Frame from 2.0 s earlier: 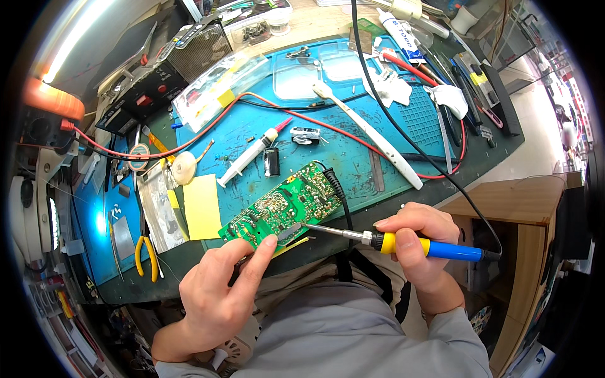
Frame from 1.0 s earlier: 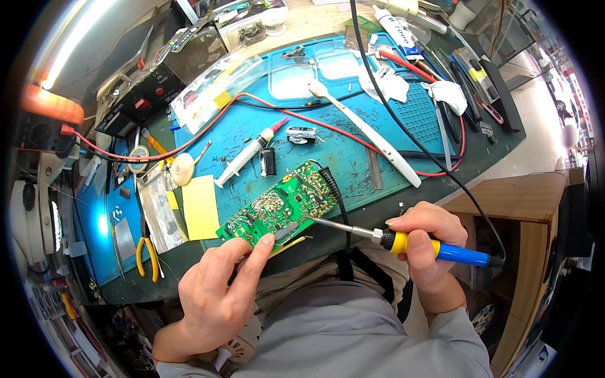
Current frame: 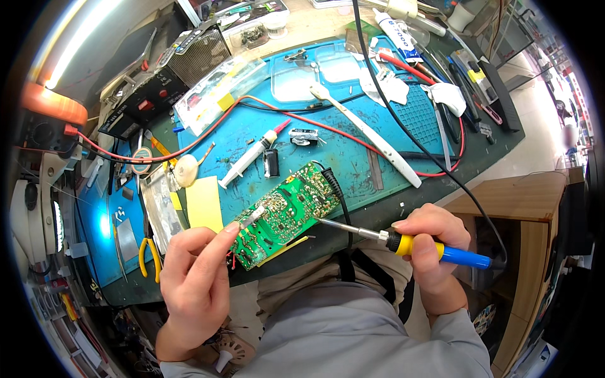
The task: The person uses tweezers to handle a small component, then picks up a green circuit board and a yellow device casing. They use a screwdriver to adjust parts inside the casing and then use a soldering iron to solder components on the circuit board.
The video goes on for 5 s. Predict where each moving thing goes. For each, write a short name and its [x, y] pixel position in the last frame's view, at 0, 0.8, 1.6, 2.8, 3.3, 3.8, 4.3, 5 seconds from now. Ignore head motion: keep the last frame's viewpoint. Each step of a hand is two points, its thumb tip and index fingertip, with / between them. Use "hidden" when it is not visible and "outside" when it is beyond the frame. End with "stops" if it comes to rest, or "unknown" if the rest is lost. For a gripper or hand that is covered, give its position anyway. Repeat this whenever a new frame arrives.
blue and yellow soldering iron: [403, 244] [439, 201] hidden [379, 269] [362, 306] [412, 260] [407, 262] [378, 220]
thin metal blade tool: [249, 220] [231, 210] [191, 168] [256, 217] [259, 206] [264, 211] [258, 215] [269, 293]
left hand: [217, 253]/[235, 226] [230, 235]/[221, 204] [186, 199]/[179, 163] [272, 265]/[242, 218] [230, 236]/[240, 203] [232, 229]/[250, 204] [235, 230]/[260, 198] [258, 244]/[290, 255]
right hand: [405, 238]/[396, 226] [437, 215]/[441, 183] unknown

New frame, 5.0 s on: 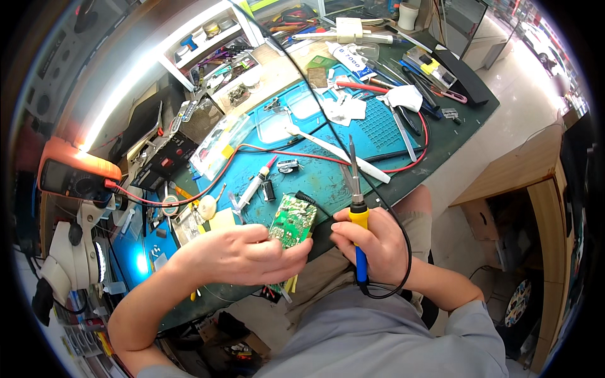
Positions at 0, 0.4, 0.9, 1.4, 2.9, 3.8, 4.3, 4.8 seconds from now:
blue and yellow soldering iron: [358, 216] [323, 152] [397, 204] [396, 267] [348, 265] stops
green circuit board with yellow components: [288, 232] [313, 244] [326, 224] [319, 224] stops
thin metal blade tool: [284, 292] [323, 278] [326, 242] [283, 224] [281, 225] [286, 223] stops
left hand: [270, 253]/[296, 258] [292, 255]/[331, 233] [322, 253]/[323, 198] [264, 240]/[268, 225] [266, 249]/[272, 228] [270, 249]/[279, 225] stops
right hand: [340, 237]/[336, 219] [325, 185]/[315, 164] [405, 245]/[392, 182] [392, 271]/[391, 250] [345, 264]/[342, 251] [348, 261]/[343, 247] stops

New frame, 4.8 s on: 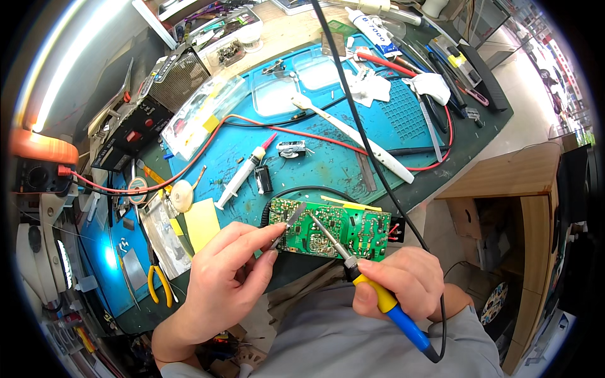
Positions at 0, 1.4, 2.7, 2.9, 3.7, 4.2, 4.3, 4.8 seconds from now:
blue and yellow soldering iron: [366, 283] [364, 285] [364, 284] [365, 283] [364, 283] [364, 284] [364, 284] [387, 270]
thin metal blade tool: [287, 224] [285, 207] [282, 212] [283, 212] [282, 213] [283, 213] [283, 213] [276, 210]
left hand: [265, 258]/[279, 228] [248, 230]/[267, 208] [246, 222]/[268, 204] [245, 223]/[268, 204] [240, 229]/[268, 206] [244, 234]/[268, 206] [245, 237]/[267, 206] [234, 229]/[259, 202]
right hand: [357, 278]/[363, 261] [352, 281]/[360, 263] [352, 282]/[361, 263] [352, 281]/[360, 262] [352, 281]/[360, 262] [352, 282]/[360, 262] [352, 282]/[360, 263] [360, 289]/[384, 262]

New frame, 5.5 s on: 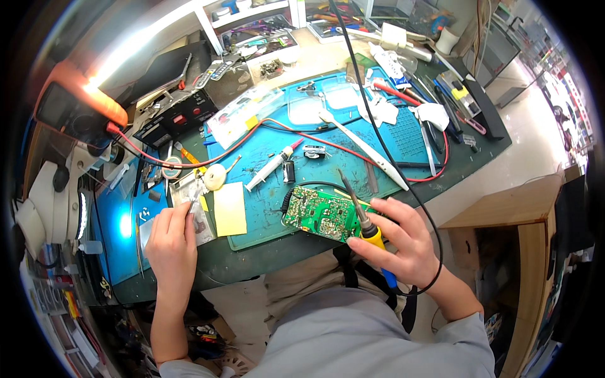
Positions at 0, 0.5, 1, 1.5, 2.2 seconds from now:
blue and yellow soldering iron: [372, 236] [422, 199] [393, 234] [386, 235] [376, 210]
green circuit board with yellow components: [331, 215] [348, 189] [339, 205] [309, 223] [281, 243]
thin metal blade tool: [194, 200] [182, 236] stops
left hand: [189, 218]/[187, 206] [248, 223]/[237, 199] [329, 231]/[322, 199] [279, 223]/[285, 207] [255, 236]/[264, 221]
right hand: [368, 247]/[349, 243] [389, 210]/[400, 187] [353, 249]/[382, 217] [361, 258]/[378, 217] [352, 241]/[355, 208]

